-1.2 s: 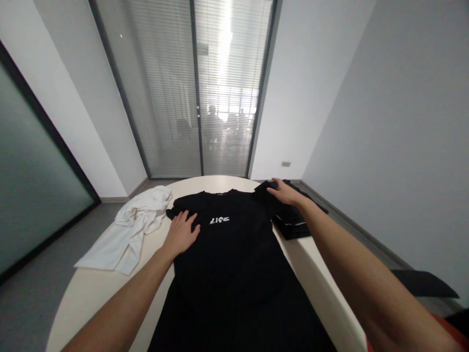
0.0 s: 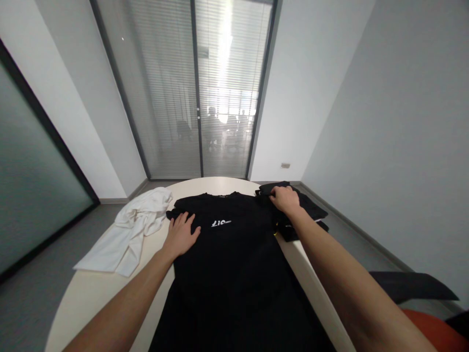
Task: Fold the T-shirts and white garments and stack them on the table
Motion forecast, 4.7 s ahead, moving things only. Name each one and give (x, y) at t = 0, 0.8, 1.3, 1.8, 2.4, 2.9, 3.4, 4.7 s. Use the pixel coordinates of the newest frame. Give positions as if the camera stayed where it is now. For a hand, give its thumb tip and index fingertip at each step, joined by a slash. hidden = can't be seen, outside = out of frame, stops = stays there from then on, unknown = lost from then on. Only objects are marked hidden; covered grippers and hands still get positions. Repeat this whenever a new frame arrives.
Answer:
black T-shirt with white LIFE print: (229, 262) (230, 263) (229, 261) (229, 261) (230, 260) (228, 253) (228, 254) (229, 264)
left hand: (197, 226)/(193, 215) (197, 222)/(200, 211) (189, 215)/(179, 199) (165, 209)/(157, 198) (187, 222)/(194, 212) (183, 214)/(192, 208) (183, 215)/(184, 203) (187, 225)/(184, 208)
right hand: (271, 196)/(272, 193) (232, 201)/(235, 202) (215, 219)/(216, 207) (213, 218)/(216, 213) (214, 219)/(222, 208) (210, 213)/(220, 203) (219, 208)/(222, 201) (230, 230)/(232, 220)

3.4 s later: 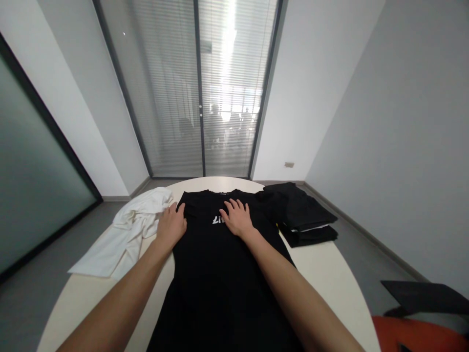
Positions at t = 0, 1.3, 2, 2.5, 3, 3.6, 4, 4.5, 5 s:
black T-shirt with white LIFE print: (230, 260) (231, 272) (227, 271) (226, 275) (227, 274) (229, 274) (229, 267) (223, 258) (220, 251)
left hand: (183, 217)/(183, 204) (186, 230)/(184, 210) (170, 235)/(163, 229) (192, 252)/(189, 248) (162, 249)/(162, 240) (175, 230)/(172, 226) (187, 209)/(184, 206) (185, 204)/(188, 193) (184, 200)/(188, 194)
right hand: (220, 211)/(224, 203) (232, 236)/(234, 224) (234, 237)/(238, 223) (263, 250)/(267, 245) (284, 254)/(290, 258) (271, 245)/(275, 241) (236, 234)/(233, 228) (241, 198)/(244, 197) (240, 191)/(242, 190)

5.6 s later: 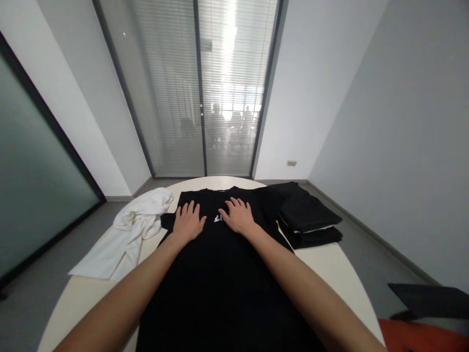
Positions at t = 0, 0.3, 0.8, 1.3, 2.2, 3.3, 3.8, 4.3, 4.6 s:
black T-shirt with white LIFE print: (226, 260) (225, 268) (227, 273) (226, 267) (222, 281) (221, 273) (221, 273) (221, 282) (221, 282)
left hand: (204, 216)/(198, 205) (208, 231)/(201, 217) unknown
right hand: (221, 210)/(226, 203) (215, 247)/(217, 227) (214, 266)/(221, 234) (214, 257)/(219, 230) outside unknown

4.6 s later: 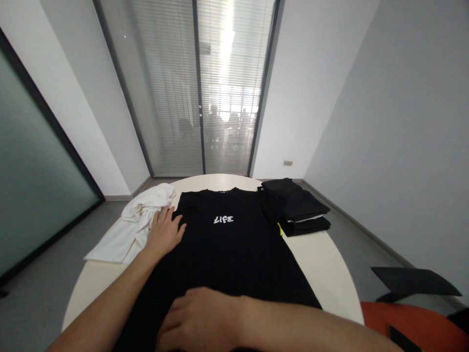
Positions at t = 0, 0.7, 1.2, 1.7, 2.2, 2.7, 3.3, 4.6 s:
black T-shirt with white LIFE print: (224, 260) (223, 256) (222, 253) (222, 252) (222, 250) (223, 246) (223, 246) (225, 256)
left hand: (183, 223)/(181, 216) (187, 215)/(186, 214) (181, 225)/(184, 222) (168, 225)/(172, 216) (165, 223)/(171, 222) (166, 222)/(170, 221) (167, 225)/(170, 223) (178, 219)/(175, 218)
right hand: outside (204, 211)/(205, 211) (197, 204)/(199, 208) (198, 204)/(201, 198) (193, 199)/(196, 198) (190, 195)/(186, 194) (180, 198)/(181, 196) (188, 218)/(193, 207)

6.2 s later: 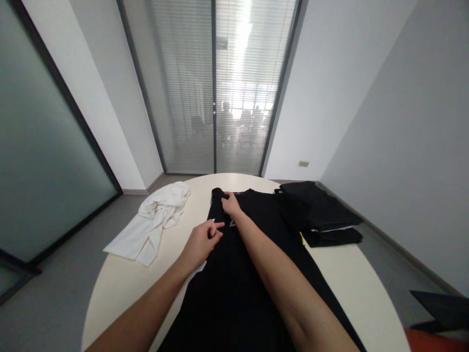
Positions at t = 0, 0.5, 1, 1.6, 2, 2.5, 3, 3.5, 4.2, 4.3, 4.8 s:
black T-shirt with white LIFE print: (249, 262) (250, 259) (252, 254) (251, 254) (251, 260) (252, 265) (253, 264) (250, 262) (247, 251) (245, 248) (244, 239)
left hand: (220, 233)/(211, 236) (226, 242)/(220, 243) (227, 243)/(230, 237) (231, 242)/(227, 224) (228, 246)/(221, 245) (231, 250)/(226, 244) (229, 246)/(224, 228) (220, 219)/(220, 217) (217, 205)/(220, 201) (217, 203)/(220, 199) (218, 200)/(218, 190)

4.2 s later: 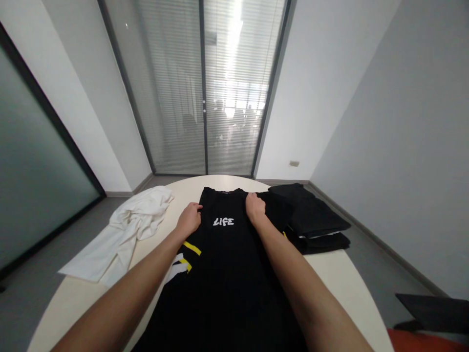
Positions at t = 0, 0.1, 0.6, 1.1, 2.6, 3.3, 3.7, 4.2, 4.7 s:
black T-shirt with white LIFE print: (230, 262) (229, 259) (228, 249) (228, 269) (233, 275) stops
left hand: (198, 212)/(202, 207) (198, 210)/(203, 205) (200, 206)/(201, 195) (197, 254)/(186, 249) outside outside outside outside (204, 251)/(200, 255)
right hand: (253, 198)/(249, 199) (251, 196)/(248, 196) (237, 195)/(239, 191) (206, 218)/(213, 223) (211, 219)/(208, 215) (213, 220)/(209, 213) (214, 222)/(211, 215) (208, 225)/(208, 215) (204, 232)/(206, 217)

